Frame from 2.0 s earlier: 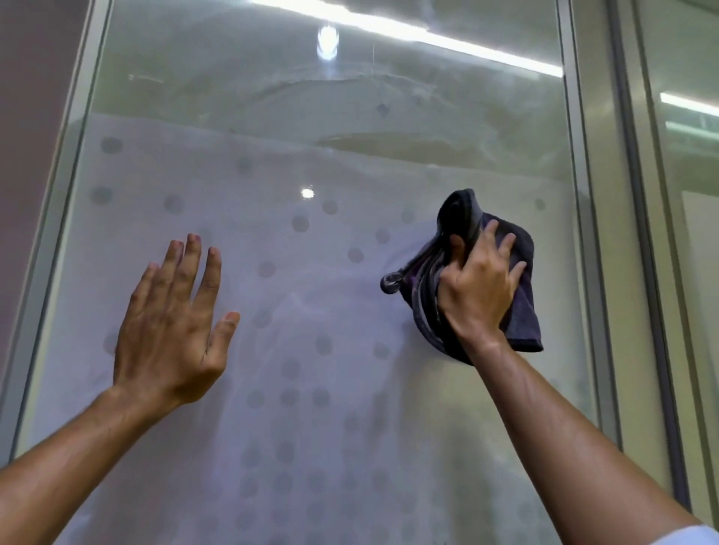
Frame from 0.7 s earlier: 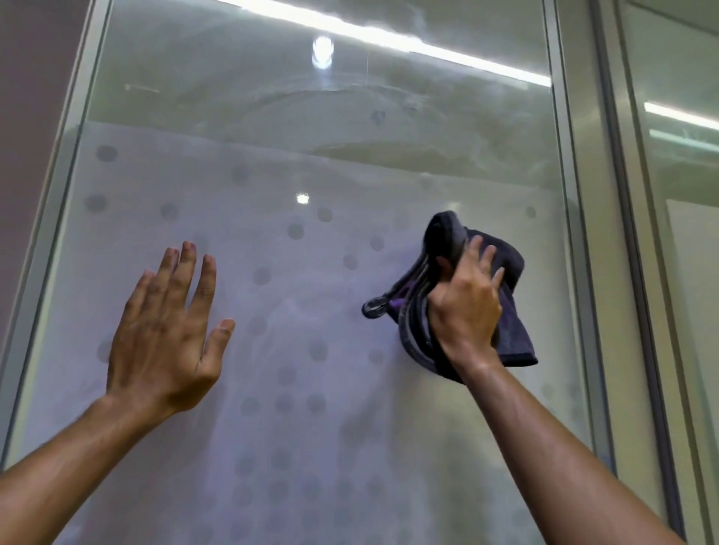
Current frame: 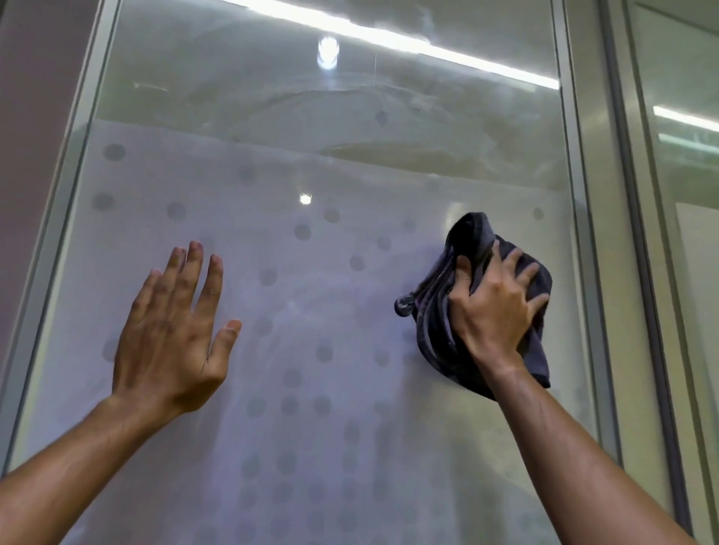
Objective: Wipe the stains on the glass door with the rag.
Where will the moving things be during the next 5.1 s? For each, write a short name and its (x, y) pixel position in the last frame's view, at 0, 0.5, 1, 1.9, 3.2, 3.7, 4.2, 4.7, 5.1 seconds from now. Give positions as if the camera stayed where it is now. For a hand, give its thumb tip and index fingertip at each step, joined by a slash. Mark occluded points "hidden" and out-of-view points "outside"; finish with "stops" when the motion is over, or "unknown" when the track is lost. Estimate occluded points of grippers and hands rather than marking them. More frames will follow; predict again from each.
dark gray cleaning rag: (481, 306) (430, 314) (502, 320) (411, 264) (293, 303) (295, 319) (282, 325) (264, 328) (243, 302)
left hand: (233, 321)/(211, 255) (233, 320)/(215, 254) (233, 320)/(213, 255) (230, 325)/(197, 254) (175, 363)/(147, 286) (178, 363)/(145, 286) (177, 366)/(118, 287) (179, 374)/(120, 288) (180, 380)/(108, 284)
right hand: (461, 262)/(496, 245) (390, 293)/(398, 255) (484, 287)/(516, 251) (385, 243)/(391, 193) (258, 309)/(215, 273) (254, 327)/(222, 300) (239, 324)/(212, 298) (213, 338)/(186, 310) (197, 324)/(156, 297)

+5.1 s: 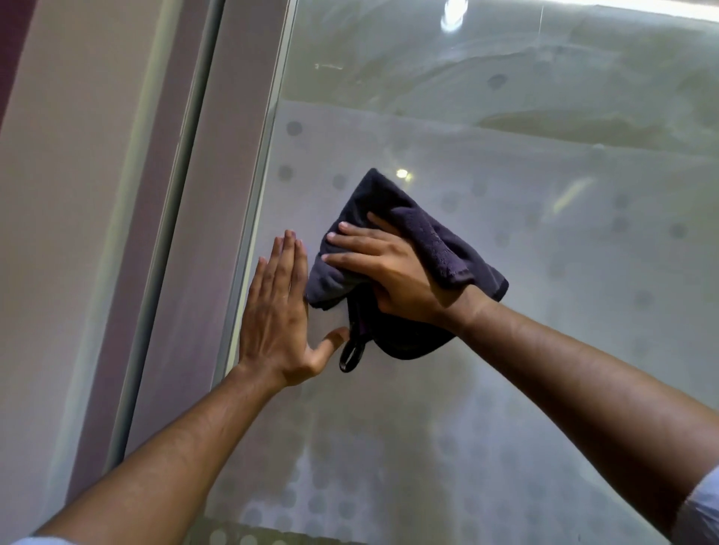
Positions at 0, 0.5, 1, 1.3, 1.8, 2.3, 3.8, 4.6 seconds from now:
dark gray cleaning rag: (399, 266) (398, 269) (405, 287) (397, 270) (403, 270) (407, 261) (614, 368) (475, 343)
left hand: (347, 327)/(299, 241) (343, 341)/(295, 254) (331, 351)/(289, 259) (333, 351)/(291, 260) (334, 348)/(290, 260) (333, 350)/(291, 259) (354, 335)/(320, 251) (363, 334)/(340, 245)
right hand: (359, 282)/(330, 256) (352, 287)/(325, 260) (370, 309)/(330, 289) (355, 291)/(325, 266) (343, 293)/(335, 233) (365, 264)/(346, 230) (585, 361)/(601, 300) (429, 328)/(459, 270)

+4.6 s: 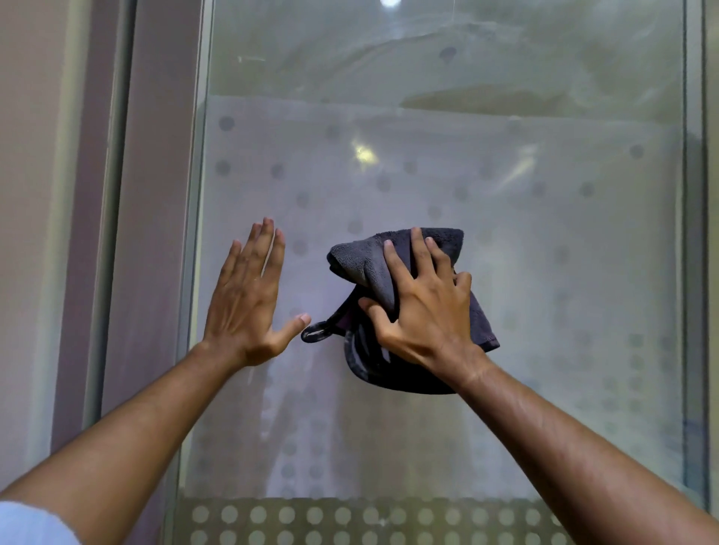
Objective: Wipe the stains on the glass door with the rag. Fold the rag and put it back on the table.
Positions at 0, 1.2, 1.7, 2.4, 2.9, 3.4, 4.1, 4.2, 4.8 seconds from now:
dark gray cleaning rag: (410, 309) (408, 310) (429, 348) outside outside hidden hidden hidden hidden
left hand: (309, 313)/(278, 233) (354, 252)/(343, 239) (378, 275)/(362, 274) (608, 436)/(579, 419) outside unknown
right hand: (367, 301)/(393, 245) (441, 243)/(450, 236) (484, 278)/(490, 275) outside unknown

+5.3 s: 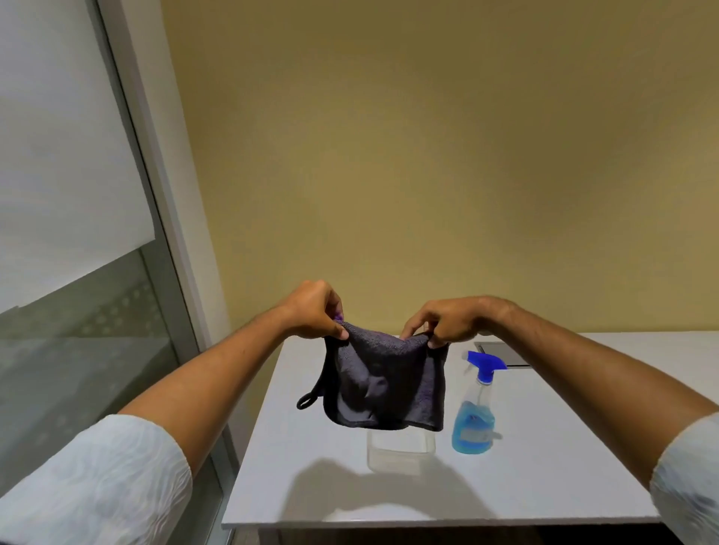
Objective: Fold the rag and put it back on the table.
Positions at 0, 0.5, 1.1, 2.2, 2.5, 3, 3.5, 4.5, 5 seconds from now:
dark gray cleaning rag: (384, 379) (377, 335) (405, 308) (399, 307) (396, 302) (392, 281) (395, 293) (401, 337) (399, 375)
left hand: (346, 334)/(337, 325) (357, 291)/(361, 285) (388, 268)/(392, 263) (394, 264)/(391, 258) (391, 256)/(387, 254) (376, 236)/(371, 234) (363, 257)/(363, 239) (365, 317)/(363, 311) (371, 358)/(370, 356)
right hand: (433, 337)/(399, 340) (400, 298)/(390, 288) (403, 265)/(411, 256) (407, 273)/(402, 260) (407, 274)/(403, 256) (411, 302)/(410, 295) (421, 293)/(425, 296) (427, 322)/(427, 319) (415, 357)/(420, 359)

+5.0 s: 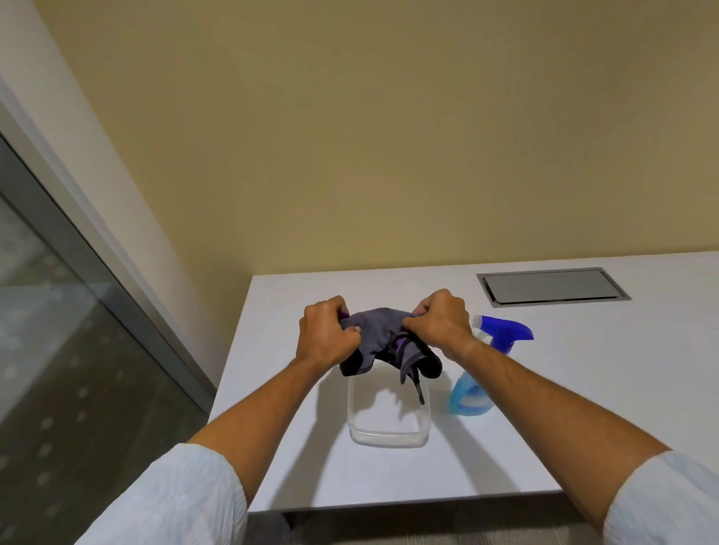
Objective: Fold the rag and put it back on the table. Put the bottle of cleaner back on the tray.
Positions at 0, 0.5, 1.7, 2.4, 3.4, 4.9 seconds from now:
dark gray cleaning rag: (386, 340) (391, 355) (389, 362) (377, 365) stops
blue cleaner spray bottle: (483, 373) (483, 373) (483, 373) (483, 373) (484, 372) (385, 387)
left hand: (348, 329)/(346, 326) (373, 340)/(366, 339) (386, 382)/(371, 330) (441, 409)/(431, 367) (469, 390)/(460, 371) (371, 410)/(368, 389)
right hand: (409, 323)/(415, 326) (411, 337)/(416, 342) (393, 368)/(414, 334) (455, 407)/(469, 389) (490, 392)/(494, 370) (396, 412)/(399, 384)

